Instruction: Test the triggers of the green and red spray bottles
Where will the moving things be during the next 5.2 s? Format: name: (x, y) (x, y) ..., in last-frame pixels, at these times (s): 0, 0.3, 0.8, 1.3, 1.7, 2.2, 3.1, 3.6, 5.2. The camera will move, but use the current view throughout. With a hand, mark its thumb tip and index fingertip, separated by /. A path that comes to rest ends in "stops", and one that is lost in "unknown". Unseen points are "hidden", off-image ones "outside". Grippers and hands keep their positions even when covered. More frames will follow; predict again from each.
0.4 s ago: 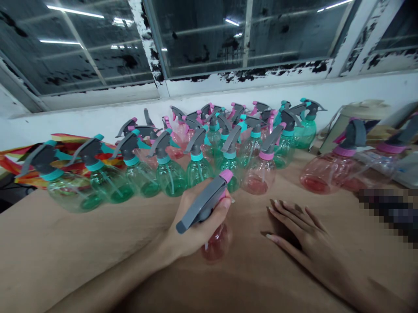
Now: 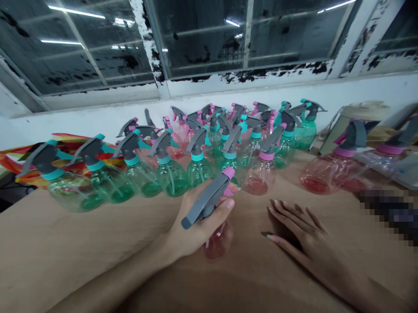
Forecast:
pink spray bottle with grey trigger: (215, 217) (215, 217) (278, 221) (312, 188) (298, 166) stops
pink spray bottle with grey trigger: (332, 163) (332, 163) (332, 163) (332, 163) (332, 163) (330, 161) (342, 193) (287, 220) (197, 243)
left hand: (228, 200)/(233, 193) (230, 201)/(234, 191) (300, 198)/(292, 183) (316, 214)/(301, 184) (280, 215)/(282, 204) (277, 211)/(282, 205) (319, 217)/(313, 199) (316, 230)/(320, 200) (205, 232)/(217, 211)
right hand: (272, 239)/(271, 210) (273, 239)/(271, 210) (272, 261)/(274, 214) (310, 203)/(313, 181) (298, 178)/(309, 163) (327, 170)/(331, 164) (351, 192)/(358, 183) (288, 251)/(290, 215) (246, 242)/(239, 215)

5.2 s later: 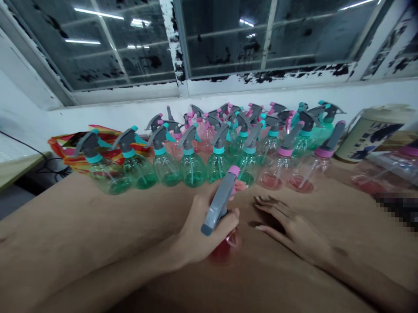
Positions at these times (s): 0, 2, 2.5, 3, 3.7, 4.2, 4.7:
pink spray bottle with grey trigger: (223, 220) (225, 213) (225, 211) (225, 211) (224, 212) hidden hidden
left hand: (234, 208)/(245, 192) (240, 201)/(242, 192) (240, 198)/(242, 195) (237, 197)/(239, 189) (234, 196)/(234, 202) unknown

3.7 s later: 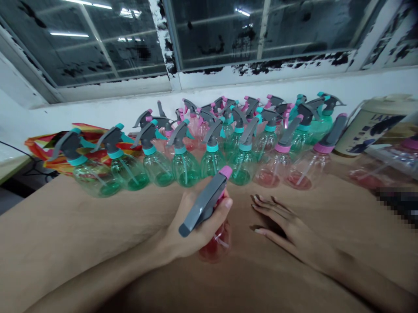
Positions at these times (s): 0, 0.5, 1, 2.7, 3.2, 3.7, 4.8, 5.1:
pink spray bottle with grey trigger: (214, 220) hidden hidden hidden (213, 219) hidden (356, 161) (345, 154)
right hand: (261, 231)/(252, 205) (261, 231)/(252, 205) (261, 231)/(253, 206) (262, 231)/(253, 205) (261, 234)/(252, 206) (235, 275)/(237, 211) (360, 170)/(365, 152) (349, 163)/(355, 146)

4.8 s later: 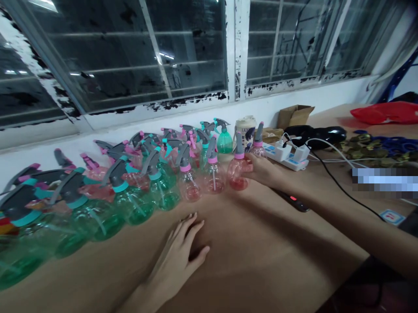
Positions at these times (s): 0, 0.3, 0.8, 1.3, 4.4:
pink spray bottle with grey trigger: (257, 146) (257, 146) (257, 146) (260, 142) (85, 267)
left hand: (205, 247)/(204, 224) (204, 247)/(203, 224) (198, 245)/(200, 222) (198, 244)/(200, 221) (114, 237)/(122, 222)
right hand: (241, 173)/(241, 160) (237, 169)/(238, 157) (258, 145)/(263, 144) (257, 137)/(259, 135) (167, 265)/(161, 242)

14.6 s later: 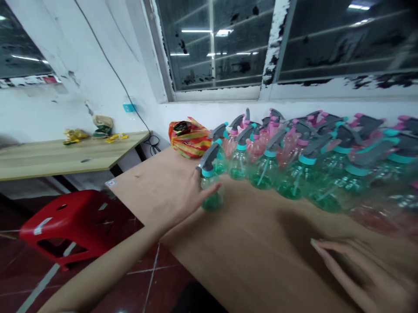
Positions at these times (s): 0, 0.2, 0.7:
green spray bottle with grey trigger: (210, 183) (269, 207) (412, 240)
left hand: (221, 181)/(212, 168) (274, 212)/(255, 190) (373, 248)/(339, 195)
right hand: (325, 261)/(317, 249) (340, 249)/(331, 245) (376, 260)/(368, 248)

